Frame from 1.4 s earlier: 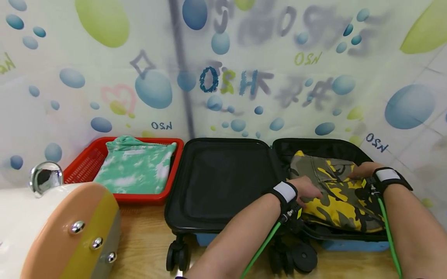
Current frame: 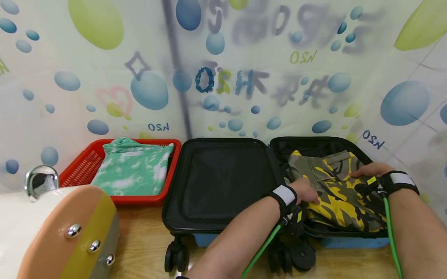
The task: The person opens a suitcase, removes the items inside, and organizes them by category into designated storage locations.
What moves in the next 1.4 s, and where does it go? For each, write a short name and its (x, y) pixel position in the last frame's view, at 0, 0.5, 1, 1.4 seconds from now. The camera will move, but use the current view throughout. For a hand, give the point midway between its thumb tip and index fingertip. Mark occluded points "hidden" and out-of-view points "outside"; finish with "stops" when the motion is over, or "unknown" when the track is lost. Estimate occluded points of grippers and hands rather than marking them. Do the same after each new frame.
yellow and gray camouflage shorts: hidden (340, 180) (316, 161) (281, 151)

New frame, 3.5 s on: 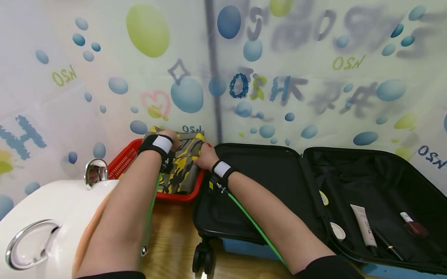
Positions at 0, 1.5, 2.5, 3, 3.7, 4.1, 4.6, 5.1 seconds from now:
yellow and gray camouflage shorts: (182, 163) (166, 163) stops
orange drawer with silver knob: (89, 231) (89, 231) (89, 231) (89, 231) (89, 231) (118, 235) (125, 239) (133, 243)
left hand: (178, 150) (181, 177) unknown
right hand: (202, 156) (254, 180) (155, 227) (135, 235) (138, 242) (130, 234) (143, 233) (164, 233)

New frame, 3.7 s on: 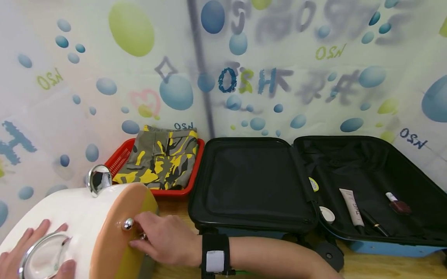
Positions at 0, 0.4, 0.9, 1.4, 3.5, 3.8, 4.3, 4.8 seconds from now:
orange drawer with silver knob: (118, 226) (117, 227) (125, 230) (134, 234) stops
small yellow round jar: (314, 184) (314, 184) (314, 184) (314, 184) hidden (311, 173) (268, 150) (157, 181)
right hand: (138, 236) (129, 229) (142, 227) (162, 225) (312, 186) (312, 176) (270, 151) (161, 182)

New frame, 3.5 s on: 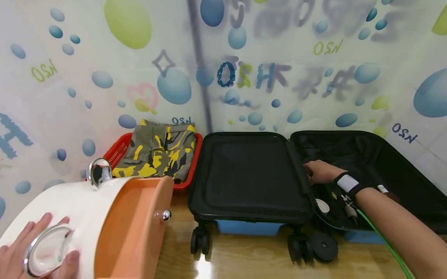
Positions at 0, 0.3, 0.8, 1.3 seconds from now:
small yellow round jar: hidden (308, 167) (268, 144) (160, 172)
right hand: (308, 179) (308, 169) (269, 145) (163, 175)

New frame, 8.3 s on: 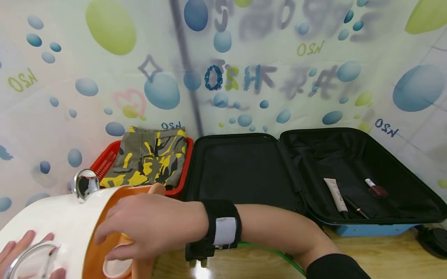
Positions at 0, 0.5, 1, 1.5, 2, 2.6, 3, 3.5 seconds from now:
orange drawer with silver knob: (115, 213) (127, 233) (124, 233) (108, 232) stops
yellow drawer with silver knob: hidden hidden hidden (126, 256) (126, 256) (132, 243) (141, 237) (146, 237)
right hand: (111, 253) (159, 212) (150, 231) (123, 233) (135, 238) (141, 248) (164, 243) (181, 242)

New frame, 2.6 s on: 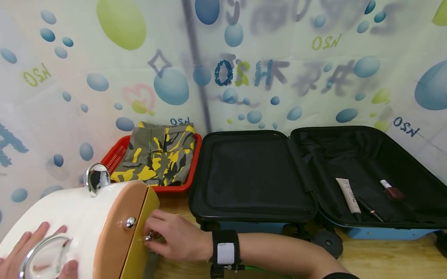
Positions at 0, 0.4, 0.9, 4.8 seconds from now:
yellow drawer with silver knob: (142, 239) (151, 233) (156, 233) (156, 231)
pale pink cosmetic tube: (349, 197) (349, 197) (349, 197) (336, 183)
right hand: (150, 242) (172, 239) (190, 239) (339, 178)

